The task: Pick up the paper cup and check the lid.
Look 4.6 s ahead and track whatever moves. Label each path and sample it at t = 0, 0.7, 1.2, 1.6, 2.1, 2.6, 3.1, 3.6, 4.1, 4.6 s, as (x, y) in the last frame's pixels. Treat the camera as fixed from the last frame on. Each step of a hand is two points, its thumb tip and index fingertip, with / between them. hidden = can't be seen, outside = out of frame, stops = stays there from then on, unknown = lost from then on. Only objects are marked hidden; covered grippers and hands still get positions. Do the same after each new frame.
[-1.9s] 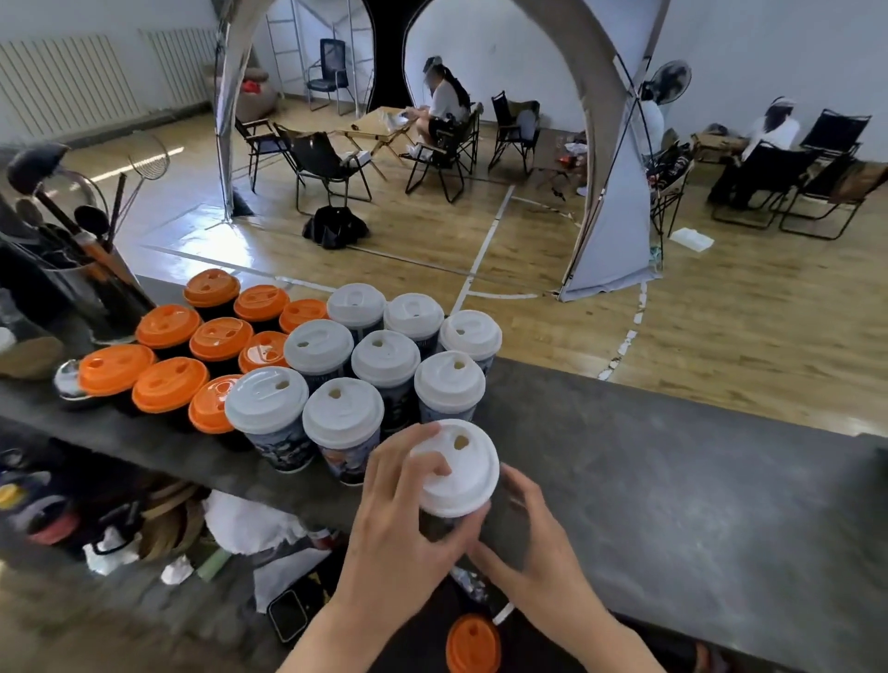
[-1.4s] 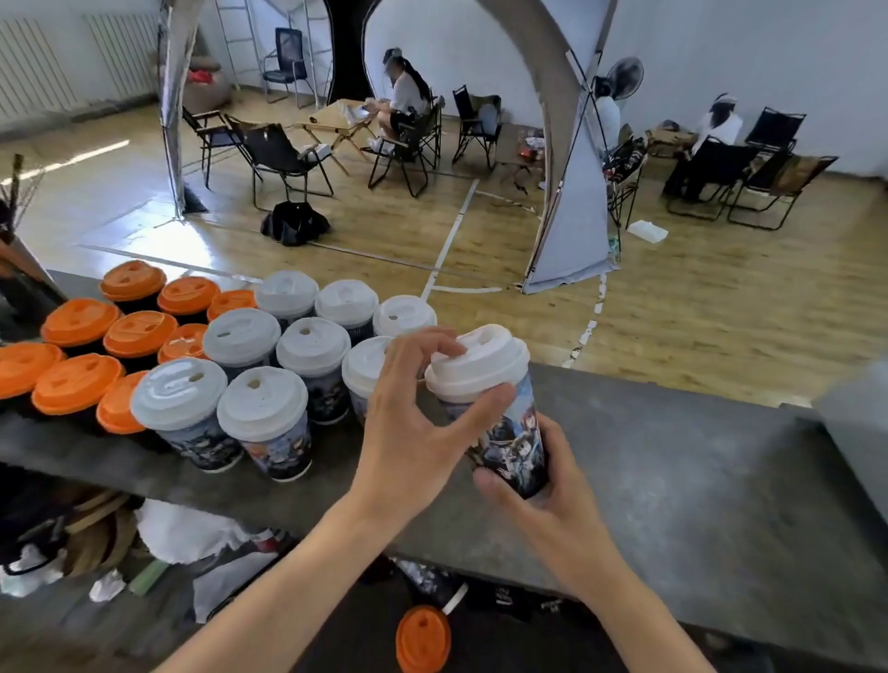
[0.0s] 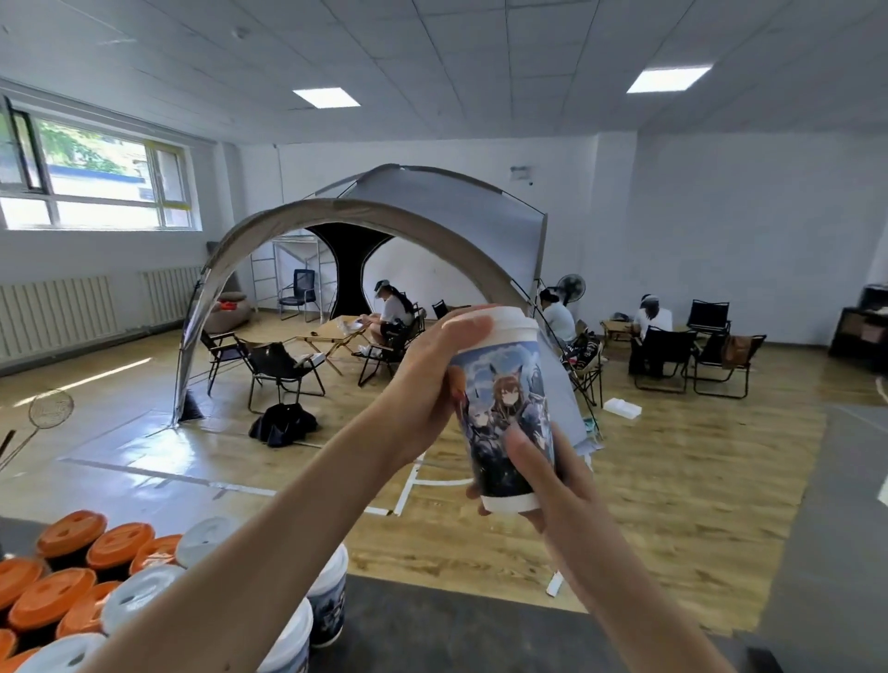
white-lidded illustrated paper cup: (501, 411) (407, 408) (376, 420) (357, 432) (346, 433) (367, 435) (370, 428) (383, 415) (382, 411) (374, 416)
left hand: (498, 329)/(512, 327) (393, 326)/(429, 333) (363, 349)/(401, 341) (346, 354)/(391, 369) (333, 367)/(368, 349) (355, 358)/(389, 361) (356, 365)/(386, 347) (371, 341)/(395, 352) (367, 333)/(399, 350) (366, 339)/(389, 349)
right hand: (500, 444)/(492, 416) (379, 436)/(402, 423) (353, 432)/(377, 427) (329, 432)/(357, 449) (312, 460)/(352, 438) (329, 464)/(371, 443) (344, 461)/(383, 437) (365, 434)/(390, 425) (360, 431)/(388, 424) (355, 426)/(377, 431)

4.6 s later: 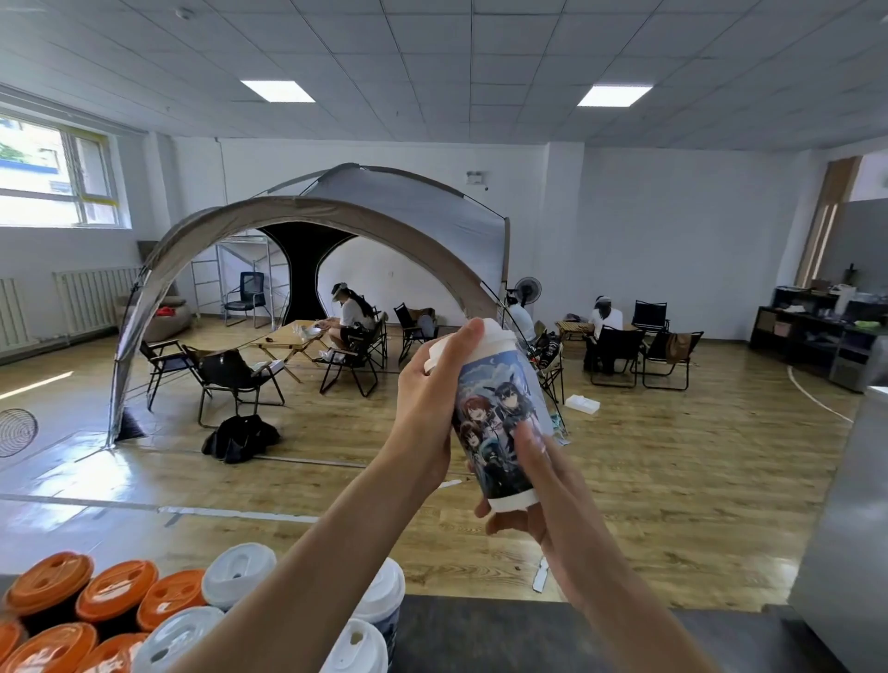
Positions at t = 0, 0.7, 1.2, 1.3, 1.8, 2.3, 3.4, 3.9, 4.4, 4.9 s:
white-lidded illustrated paper cup: (495, 416) (508, 412) (516, 416) (517, 417) (537, 434) (514, 451) (741, 640) (781, 641) (755, 628) (782, 621)
left hand: (493, 333)/(483, 344) (507, 341)/(514, 356) (497, 344)/(517, 366) (498, 347)/(510, 368) (549, 503)/(521, 454) (541, 545)/(512, 466) (727, 625)/(698, 556) outside outside outside/(616, 644)
right hand: (502, 427)/(486, 433) (534, 429)/(510, 437) (522, 439)/(535, 439) (531, 444)/(535, 441) (518, 439)/(565, 387) (497, 470)/(541, 417) outside/(773, 657) (777, 663)/(811, 654) (780, 669)/(831, 649) outside/(673, 650)

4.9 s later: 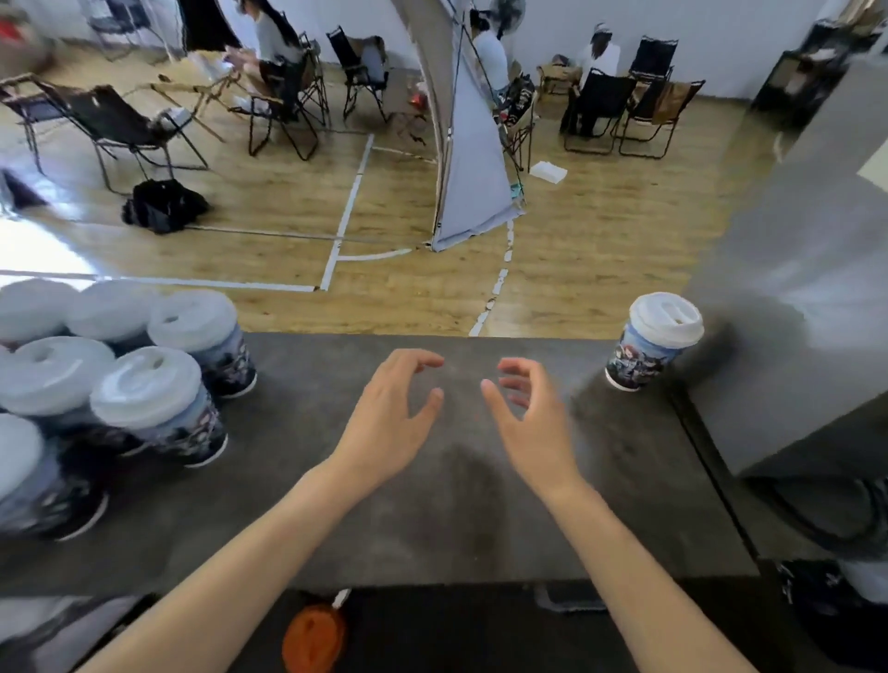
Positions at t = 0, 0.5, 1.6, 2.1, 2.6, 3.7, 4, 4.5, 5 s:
white-lidded illustrated paper cup: (162, 407) (162, 407) (288, 237) (428, 81) outside outside outside outside outside
left hand: (437, 391)/(440, 363) (172, 417)/(133, 372) (227, 154)/(197, 117) outside/(442, 15) outside outside outside outside outside
right hand: (484, 384)/(499, 366) (209, 453)/(219, 419) (246, 306)/(325, 216) (381, 153)/(459, 61) (420, 52)/(467, 25) outside/(436, 9) outside/(425, 3) outside/(435, 21) outside/(415, 50)

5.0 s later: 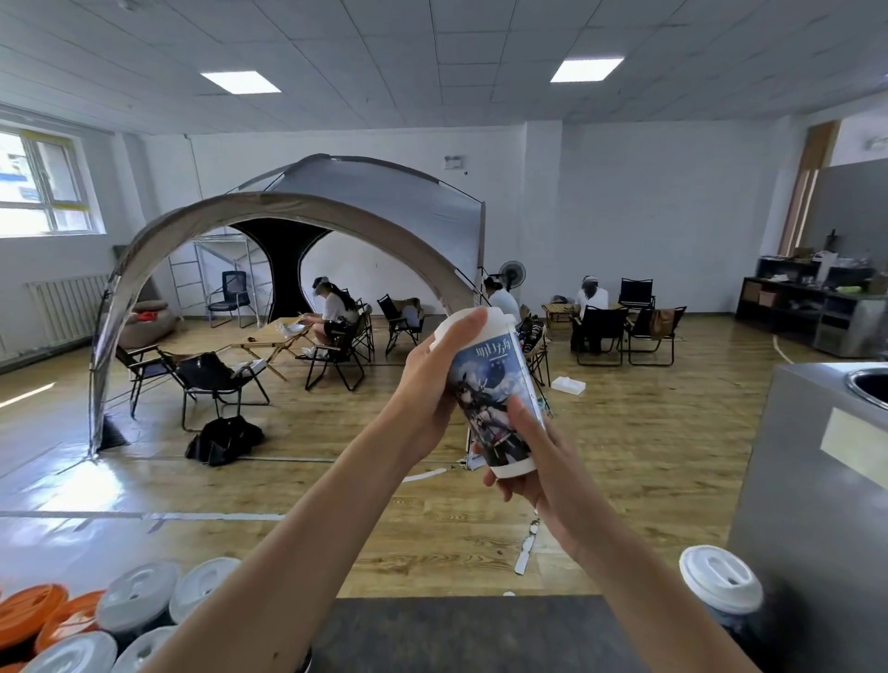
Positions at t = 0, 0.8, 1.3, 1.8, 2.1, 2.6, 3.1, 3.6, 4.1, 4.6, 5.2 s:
white-lidded illustrated paper cup: (493, 393) (494, 404) (505, 396) (507, 407) (508, 417) (515, 408) (520, 411) (512, 417) (524, 426) (529, 428) (522, 432)
left hand: (491, 321)/(499, 333) (491, 330)/(495, 336) (496, 324)/(503, 337) (487, 331)/(506, 348) (485, 338)/(512, 352) (498, 336)/(507, 348) (495, 342)/(537, 363) (506, 352)/(529, 367) (528, 360)/(502, 368) (523, 358)/(521, 368) (509, 366)/(519, 370)
right hand: (511, 401)/(485, 414) (512, 407)/(491, 416) (516, 406)/(499, 417) (503, 450)/(504, 438) (523, 440)/(495, 444) (552, 428)/(483, 440) (547, 443)/(489, 449) (536, 445)/(489, 449) (551, 452)/(509, 450) (573, 443)/(498, 466) (564, 456)/(493, 463)

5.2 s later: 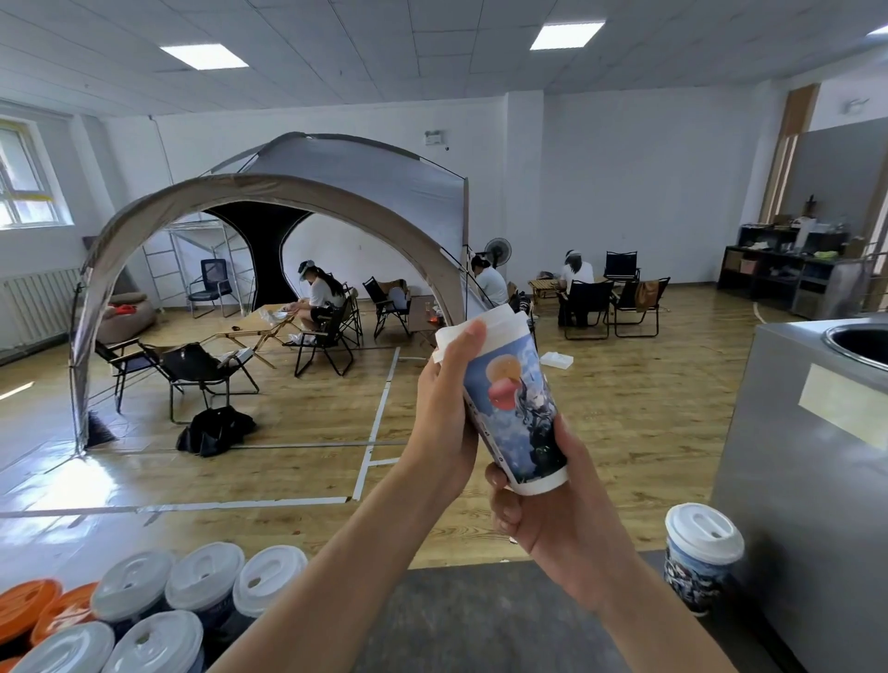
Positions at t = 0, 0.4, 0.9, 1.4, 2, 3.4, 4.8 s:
white-lidded illustrated paper cup: (509, 400) (520, 403) (538, 412) (493, 425) (463, 466) (779, 646) hidden
left hand: (493, 334)/(505, 340) (494, 339)/(501, 344) (518, 474)/(477, 389) (535, 510)/(491, 413) (469, 414)/(446, 368) (755, 658)/(721, 602) (336, 627)/(322, 600)
right hand: (551, 420)/(481, 432) (565, 411)/(493, 459) (564, 393)/(560, 385) (466, 431)/(506, 357) (470, 522)/(474, 473) outside/(762, 646) outside

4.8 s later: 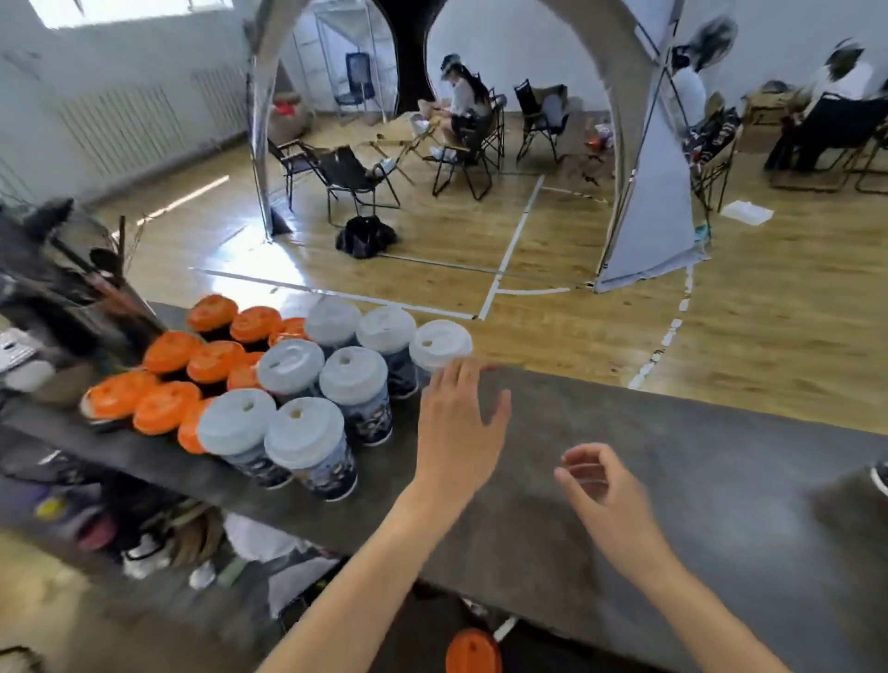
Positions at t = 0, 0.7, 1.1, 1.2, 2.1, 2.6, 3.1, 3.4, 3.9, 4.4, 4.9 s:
white-lidded illustrated paper cup: (440, 357) (516, 396) (616, 331) (627, 305) (626, 304) (619, 311) (584, 325) (575, 308) (586, 237) outside outside
left hand: (502, 389)/(491, 365) (525, 414)/(538, 334) (657, 273)/(623, 227) (671, 238)/(636, 210) (662, 218)/(630, 233) (617, 205)/(666, 238) (587, 220)/(607, 264) (575, 214)/(596, 234) (584, 125)/(602, 170) outside unknown
right hand: (554, 472)/(562, 464) (524, 488)/(556, 439) (560, 393)/(604, 335) (571, 370)/(617, 316) (610, 350)/(611, 325) (640, 343)/(573, 344) (574, 362)/(549, 352) (563, 345)/(557, 323) (575, 261)/(581, 253) outside outside

